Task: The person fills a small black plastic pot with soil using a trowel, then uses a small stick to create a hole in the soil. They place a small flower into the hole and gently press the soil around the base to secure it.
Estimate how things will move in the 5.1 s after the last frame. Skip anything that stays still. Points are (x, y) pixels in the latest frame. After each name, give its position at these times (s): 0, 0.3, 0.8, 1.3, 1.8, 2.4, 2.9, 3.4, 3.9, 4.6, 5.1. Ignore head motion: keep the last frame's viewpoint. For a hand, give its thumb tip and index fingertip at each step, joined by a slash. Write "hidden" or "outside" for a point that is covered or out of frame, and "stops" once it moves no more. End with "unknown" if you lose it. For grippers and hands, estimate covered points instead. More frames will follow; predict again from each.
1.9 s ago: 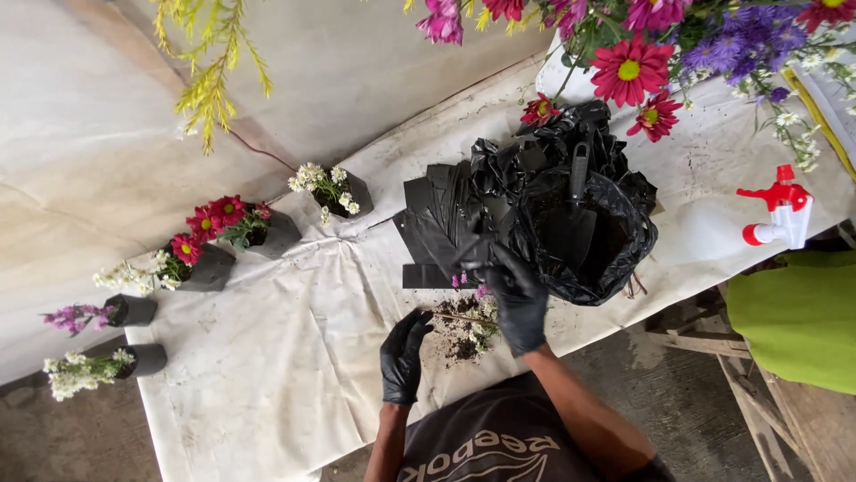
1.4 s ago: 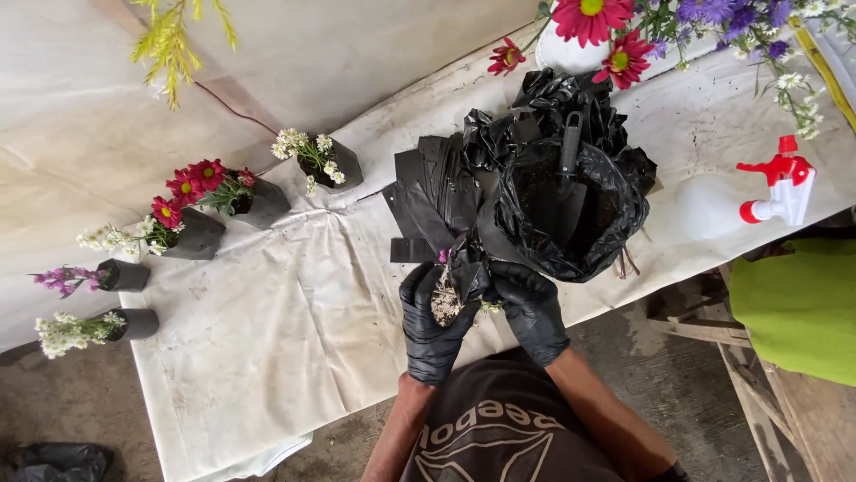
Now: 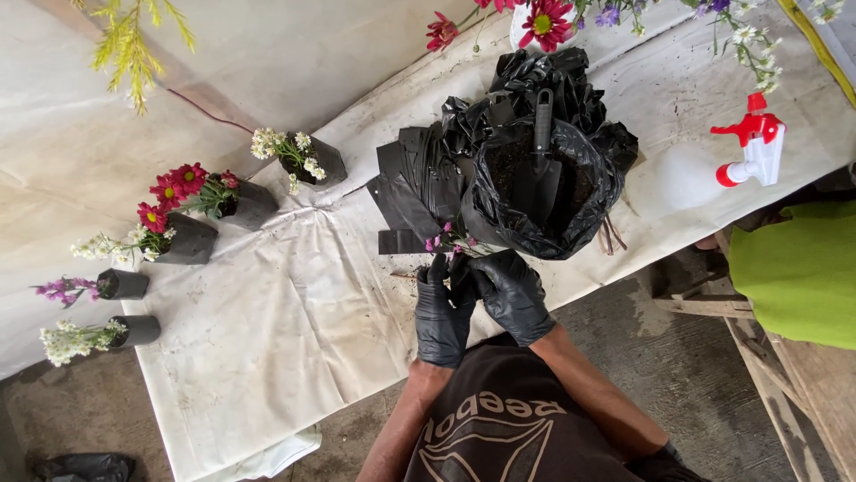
small black plastic planting bag: (460, 274) (464, 283) (461, 293) (456, 311) (458, 344) (472, 359) (481, 376) (477, 382) (489, 376) (449, 295) (442, 300)
left hand: (467, 286)/(444, 255) (462, 286)/(460, 267) (453, 283)/(454, 268) (443, 292)/(435, 268) (438, 302)/(460, 300) (444, 326)/(454, 325) (453, 362)/(460, 342) (456, 362)/(462, 344) (464, 353)/(471, 346) (428, 293)/(417, 275) (439, 293)/(435, 289)
right hand: (473, 272)/(471, 264) (470, 270)/(468, 262) (471, 308)/(459, 290) (468, 329)/(460, 321) (471, 335)/(462, 330) (491, 345)/(476, 342) (489, 342)/(477, 339) (479, 351)/(470, 347) (478, 350)/(470, 347) (448, 323)/(444, 319) (440, 305)/(438, 310)

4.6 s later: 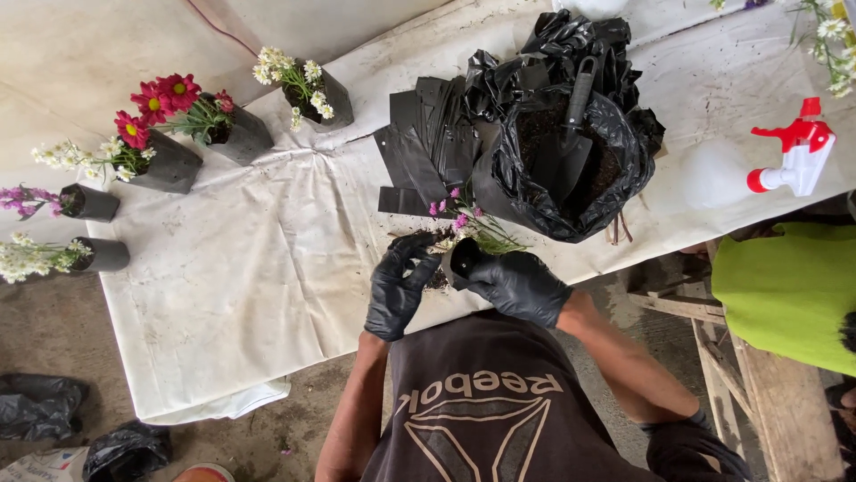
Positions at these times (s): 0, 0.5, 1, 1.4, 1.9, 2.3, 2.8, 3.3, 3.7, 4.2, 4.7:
small black plastic planting bag: (463, 262) (449, 266) (445, 272) (442, 276) (432, 282) (433, 276) (431, 275) (434, 274) (438, 274) (434, 269) (426, 268)
black garden trowel: (571, 129) (571, 129) (571, 129) (577, 128) (595, 146) (643, 174) (600, 194) (612, 189) (622, 198) stops
left hand: (443, 257)/(433, 236) (444, 259)/(440, 254) (436, 259)/(432, 255) (428, 272)/(425, 266) (414, 273)/(411, 269) (413, 271)/(412, 266) (415, 269)/(413, 264) (417, 265)/(416, 260) (419, 268)/(418, 263) (416, 264)/(414, 259) (408, 262)/(405, 259)
right hand: (458, 291)/(454, 286) (450, 272)/(447, 276) (461, 278)/(450, 257) (575, 75)/(611, 77) (587, 109)/(609, 114) (631, 178)/(653, 163) (574, 199)/(593, 184) (610, 183)/(620, 186) (620, 191)/(632, 189) (633, 187)/(638, 189) (640, 199)/(648, 198)

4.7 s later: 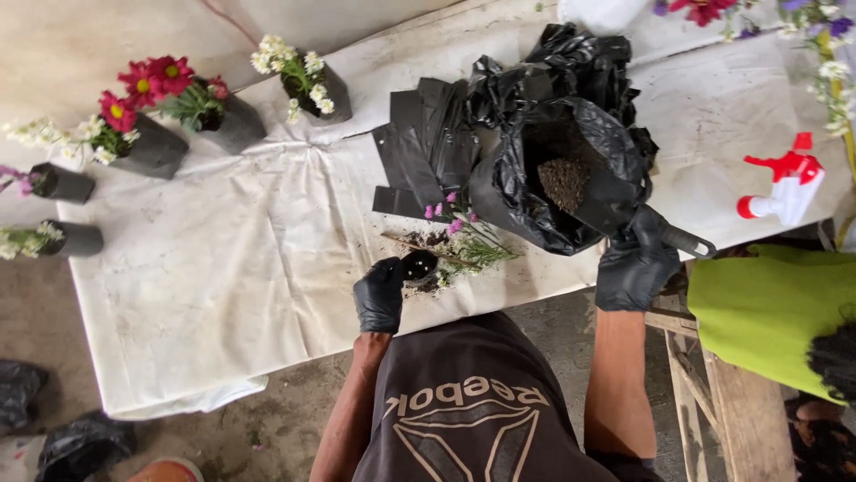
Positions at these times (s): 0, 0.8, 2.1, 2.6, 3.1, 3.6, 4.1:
black garden trowel: (623, 214) (467, 255) (621, 220) (607, 189) (619, 203) (612, 193) (624, 209)
left hand: (400, 261)/(397, 258) (396, 264)/(392, 261) (404, 259)/(385, 246) (410, 255)/(413, 248) (422, 257)/(425, 250) (412, 256)/(413, 246) (406, 257)/(406, 245)
right hand: (639, 214)/(646, 214) (472, 247)/(481, 236) (639, 208)/(634, 218) (610, 180)/(618, 182) (626, 191)/(622, 201) (610, 183)/(622, 185) (630, 207)/(638, 207)

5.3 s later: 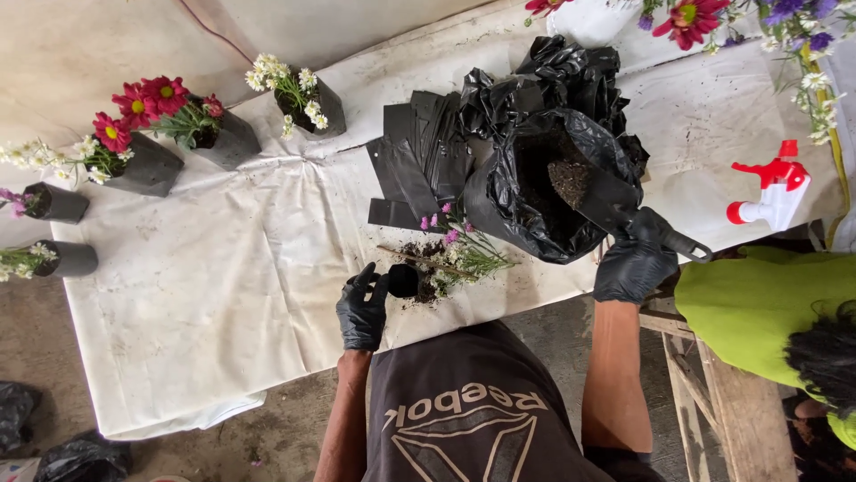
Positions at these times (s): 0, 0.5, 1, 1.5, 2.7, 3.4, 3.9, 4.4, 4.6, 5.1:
black garden trowel: (625, 214) (547, 254) (475, 271) (448, 274) (418, 291) (405, 291) (402, 293) (402, 290) (398, 295) (430, 285)
left hand: (386, 278)/(373, 264) (395, 281)/(385, 269) (400, 281)/(391, 264) (399, 284)/(390, 265) (398, 285)/(393, 270) (392, 285)/(387, 272) (394, 285)/(388, 270) (394, 291)/(387, 272) (393, 289)/(387, 272) (393, 279)/(377, 260)
right hand: (643, 211)/(646, 215) (552, 252)/(570, 242) (478, 264)/(486, 256) (435, 268)/(442, 261) (406, 293)/(409, 287) (397, 292)/(401, 284) (393, 300)/(392, 289) (394, 298)/(396, 290) (391, 295)/(393, 287) (424, 274)/(430, 276)

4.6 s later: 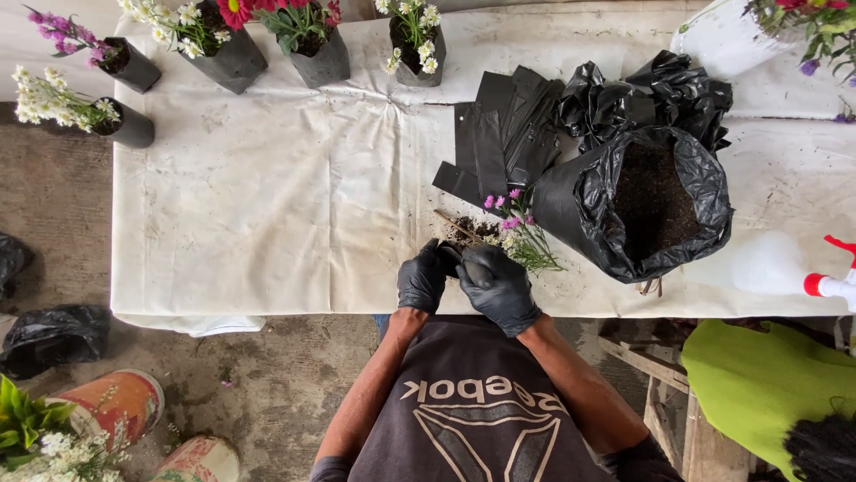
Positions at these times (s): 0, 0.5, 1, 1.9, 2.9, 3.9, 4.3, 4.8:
black garden trowel: (468, 262) (511, 261) (529, 263) (491, 269) (472, 267) (639, 276) (707, 227) (722, 264)
left hand: (438, 257)/(436, 239) (446, 247)/(435, 224) (453, 251)/(451, 251) (453, 246)/(461, 232) (443, 250)/(444, 234) (458, 247)/(455, 236) (454, 250)/(444, 230) (446, 260)/(435, 236)
right hand: (459, 261)/(467, 254) (507, 249)/(516, 253) (526, 250)/(538, 255) (481, 270)/(490, 276) (463, 266)/(472, 266) (663, 272)/(688, 285) (692, 218)/(710, 222) (721, 256)/(740, 259)

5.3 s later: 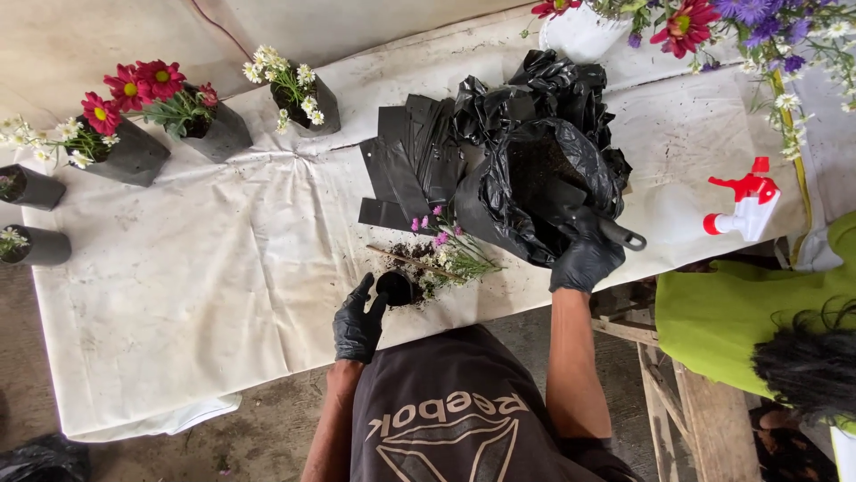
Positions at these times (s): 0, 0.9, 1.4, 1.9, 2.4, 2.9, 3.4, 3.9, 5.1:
black garden trowel: (582, 216) (590, 228) (471, 271) (448, 271) (418, 281) (408, 285) (394, 292) stops
left hand: (386, 293)/(370, 272) (387, 293)/(372, 282) (390, 289)/(381, 304) stops
right hand: (576, 211)/(585, 214) (605, 229)/(609, 222) (479, 262)/(489, 252) (447, 267)/(453, 257) (411, 278)/(416, 276) (401, 280)/(410, 281) (388, 290)/(395, 287) (391, 290)/(394, 282) (389, 296)/(393, 290)

